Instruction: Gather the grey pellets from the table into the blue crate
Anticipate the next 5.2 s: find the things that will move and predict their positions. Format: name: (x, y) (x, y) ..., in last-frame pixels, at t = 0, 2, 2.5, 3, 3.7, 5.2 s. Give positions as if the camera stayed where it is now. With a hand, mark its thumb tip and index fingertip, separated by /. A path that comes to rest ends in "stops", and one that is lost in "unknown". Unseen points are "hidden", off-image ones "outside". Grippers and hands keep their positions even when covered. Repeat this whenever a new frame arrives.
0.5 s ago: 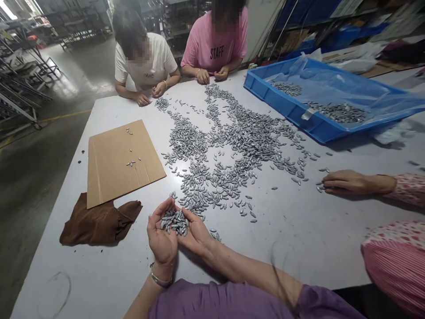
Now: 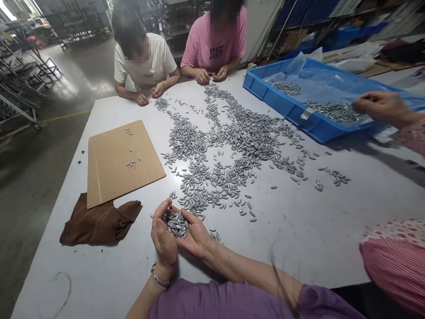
handful of grey pellets: (175, 222) (352, 97) hidden hidden hidden hidden
right hand: (179, 209)/(171, 207) (373, 67)/(361, 69) (364, 58)/(353, 64) (317, 87)/(310, 90) (211, 254)/(211, 236) (210, 223)/(206, 218)

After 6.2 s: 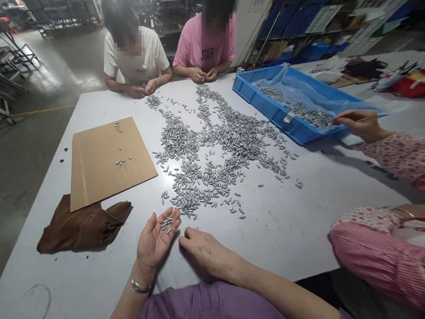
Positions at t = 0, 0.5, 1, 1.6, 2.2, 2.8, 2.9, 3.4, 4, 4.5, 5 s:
handful of grey pellets: (166, 224) (166, 224) (177, 237) (158, 223) (156, 220) (153, 219) (153, 219) (151, 219) (149, 221) stops
left hand: (161, 215)/(171, 209) (163, 215)/(167, 213) (178, 220)/(184, 226) (155, 215)/(159, 213) (153, 213)/(156, 209) (149, 213)/(153, 209) (149, 213)/(153, 209) (147, 213)/(151, 210) (146, 213)/(149, 211) stops
right hand: (195, 249)/(189, 253) (191, 251)/(185, 253) (186, 236)/(179, 230) (207, 223)/(200, 216) (190, 241)/(183, 225) (208, 210)/(200, 200) (210, 211)/(202, 200) (185, 220)/(177, 205) (184, 221)/(179, 203) (179, 230)/(174, 208) (170, 219)/(167, 197)

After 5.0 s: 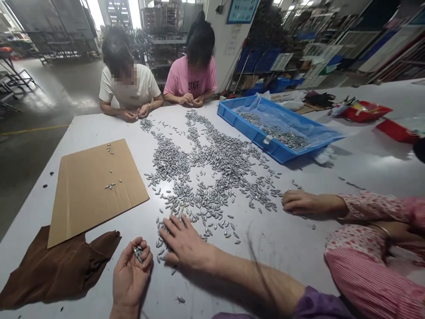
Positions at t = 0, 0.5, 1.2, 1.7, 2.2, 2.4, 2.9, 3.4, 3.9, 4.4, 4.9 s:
handful of grey pellets: (138, 253) (140, 253) (141, 252) (143, 250) (145, 247) (146, 247) (146, 248) (147, 247) (146, 248) (150, 256) (163, 250)
left hand: (136, 245)/(138, 241) (137, 245)/(139, 240) (138, 244)/(141, 240) (139, 242)/(143, 237) (140, 240)/(144, 235) (142, 239)/(145, 236) (143, 239)/(146, 236) (143, 239)/(145, 235) (143, 240)/(146, 237) (155, 244)/(150, 234) (158, 244)/(158, 236)
right hand: (163, 250)/(160, 223) (173, 235)/(169, 212) (195, 227)/(192, 208) (209, 249)/(205, 224) (234, 254)/(227, 239) (242, 252)/(237, 233) (227, 244)/(223, 241) (204, 279)/(196, 269) (183, 277)/(173, 269) (200, 250)/(197, 226) (176, 248)/(168, 231)

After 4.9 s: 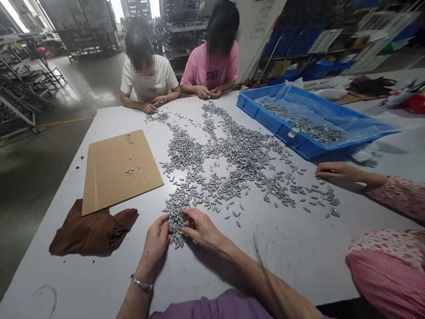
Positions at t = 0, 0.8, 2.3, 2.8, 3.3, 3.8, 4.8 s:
handful of grey pellets: (174, 228) (148, 227) hidden (193, 209) (193, 207) (195, 208) (193, 215)
left hand: (170, 221)/(170, 216) (148, 218)/(151, 214) unknown
right hand: (186, 227)/(180, 212) (167, 252)/(169, 211) (174, 203)/(174, 202) (201, 197)/(197, 197) (204, 191)/(199, 189) (210, 190)/(197, 185) (220, 196)/(202, 180)

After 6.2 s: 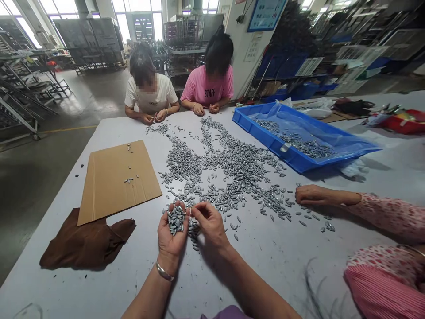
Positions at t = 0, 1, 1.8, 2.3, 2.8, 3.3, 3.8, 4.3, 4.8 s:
single grey pellet: (191, 211) (146, 184) (144, 172) stops
left hand: (170, 213)/(169, 206) (169, 213)/(167, 212) (170, 212)/(170, 206) (168, 211)/(172, 204) (161, 209)/(167, 199) (161, 208)/(170, 200) (161, 209)/(172, 202) (158, 209)/(169, 201) (154, 210)/(169, 204)
right hand: (191, 208)/(192, 210) (137, 180)/(145, 184) (189, 225)/(187, 219) (194, 210)/(187, 205) (193, 209)/(186, 202) (193, 207)/(185, 202) (189, 208)/(186, 203) (189, 209)/(184, 204) (186, 211)/(179, 206)

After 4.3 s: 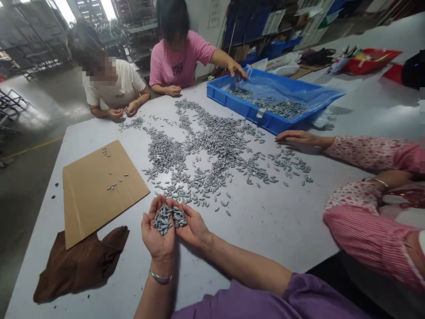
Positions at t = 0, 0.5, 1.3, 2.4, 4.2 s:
handful of grey pellets: (168, 219) (167, 223) (170, 224) (175, 220) (177, 226)
left hand: (146, 212)/(155, 201) (140, 216)/(155, 204) (140, 221)/(156, 203) (126, 218)/(141, 205) (169, 214)/(172, 206)
right hand: (178, 203)/(171, 199) (175, 206)/(167, 203) (173, 209)/(166, 208) (176, 208)/(169, 205) (177, 233)/(172, 214)

